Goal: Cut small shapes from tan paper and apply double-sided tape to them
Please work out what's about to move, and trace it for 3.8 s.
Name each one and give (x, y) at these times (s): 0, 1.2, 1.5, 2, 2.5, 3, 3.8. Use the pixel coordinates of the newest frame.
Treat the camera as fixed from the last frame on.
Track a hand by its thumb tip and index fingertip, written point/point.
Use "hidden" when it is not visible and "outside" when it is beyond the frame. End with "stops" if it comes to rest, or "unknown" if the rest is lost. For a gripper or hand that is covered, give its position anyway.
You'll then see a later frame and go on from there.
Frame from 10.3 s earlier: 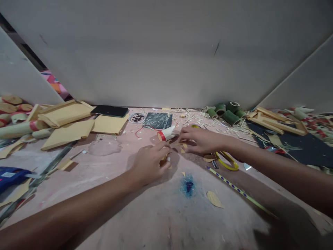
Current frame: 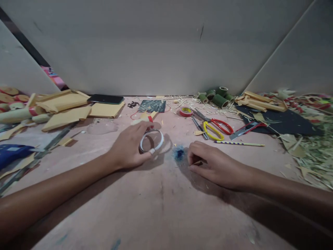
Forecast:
white double-sided tape roll: (152, 142) (149, 135) (149, 135) (148, 135) (148, 135) (143, 141) (155, 133)
leaf-shaped tan paper cutout: hidden (164, 154) (164, 155) (161, 154) (159, 153) (156, 145) (154, 141)
left hand: (153, 150)/(158, 129) (151, 140)/(149, 126) (151, 141)/(150, 125) (151, 141)/(149, 125) (149, 141)/(148, 126) (142, 152)/(146, 135) (158, 151)/(162, 139)
right hand: (194, 165)/(193, 166) (166, 149)/(157, 154) (161, 157)/(157, 156) (163, 154)/(162, 155) (162, 177)/(165, 166) (157, 142)/(155, 144) (160, 143)/(158, 142)

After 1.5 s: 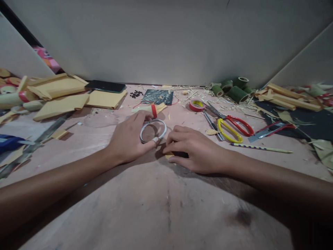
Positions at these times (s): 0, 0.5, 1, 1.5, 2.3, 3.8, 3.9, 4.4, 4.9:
white double-sided tape roll: (153, 132) (153, 132) (153, 133) (149, 143) (165, 139) (175, 153) (178, 155) (173, 155) (174, 151)
leaf-shaped tan paper cutout: (170, 156) (167, 155) (164, 154) (164, 146) stops
left hand: (156, 138)/(154, 120) (156, 139)/(153, 120) (153, 139)/(152, 120) (145, 154)/(150, 134) (165, 155)/(170, 140) (157, 164)/(176, 135) (157, 165)/(177, 138) (156, 166)/(176, 134) (158, 164)/(176, 140)
right hand: (168, 159)/(162, 157) (170, 156)/(168, 157) (169, 185)/(171, 170) (165, 144)/(162, 146) (170, 147)/(167, 146) (177, 194)/(179, 195) (178, 190)/(182, 196) (179, 187)/(158, 199) (176, 180)/(163, 195)

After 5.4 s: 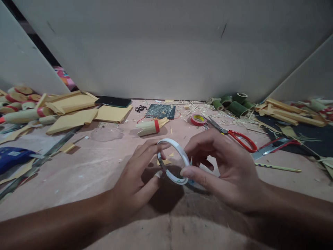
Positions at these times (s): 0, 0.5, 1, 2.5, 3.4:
white double-sided tape roll: (173, 161) (173, 160) (172, 157) (172, 156) (148, 156)
left hand: (160, 172)/(172, 150) (161, 170)/(172, 154) (157, 167)/(168, 149) (162, 167)/(168, 148) (148, 156)/(140, 168)
right hand: (181, 172)/(188, 163) (180, 165)/(189, 167) (181, 163)/(187, 162) (184, 155)/(194, 157) (174, 141)/(180, 145)

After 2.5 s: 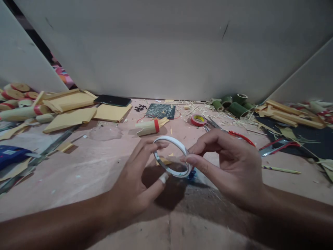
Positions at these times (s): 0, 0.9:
white double-sided tape roll: (172, 157) (148, 156)
left hand: (161, 168)/(168, 148) (147, 157)/(139, 169)
right hand: (185, 156)/(194, 159) (174, 142)/(180, 145)

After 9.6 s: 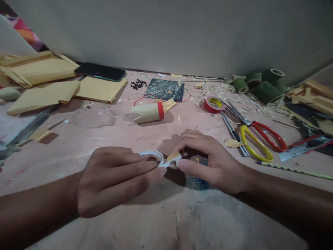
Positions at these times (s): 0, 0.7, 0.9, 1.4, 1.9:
white double-sided tape roll: (149, 160) (147, 155) (146, 150) (187, 205) (174, 185)
leaf-shaped tan paper cutout: (174, 157) (184, 160) (186, 158) (221, 183) (197, 140)
red and yellow handled scissors: (253, 133) (253, 133) (253, 133) (259, 135) (259, 125)
left hand: (144, 182)/(162, 175) (146, 179)/(170, 174) (147, 175)/(165, 165) (195, 179)/(192, 185) (203, 171)/(196, 173)
right hand: (174, 164)/(173, 163) (178, 164)/(188, 170) (180, 161)/(193, 170) (250, 128)/(253, 132) (258, 127)/(264, 122)

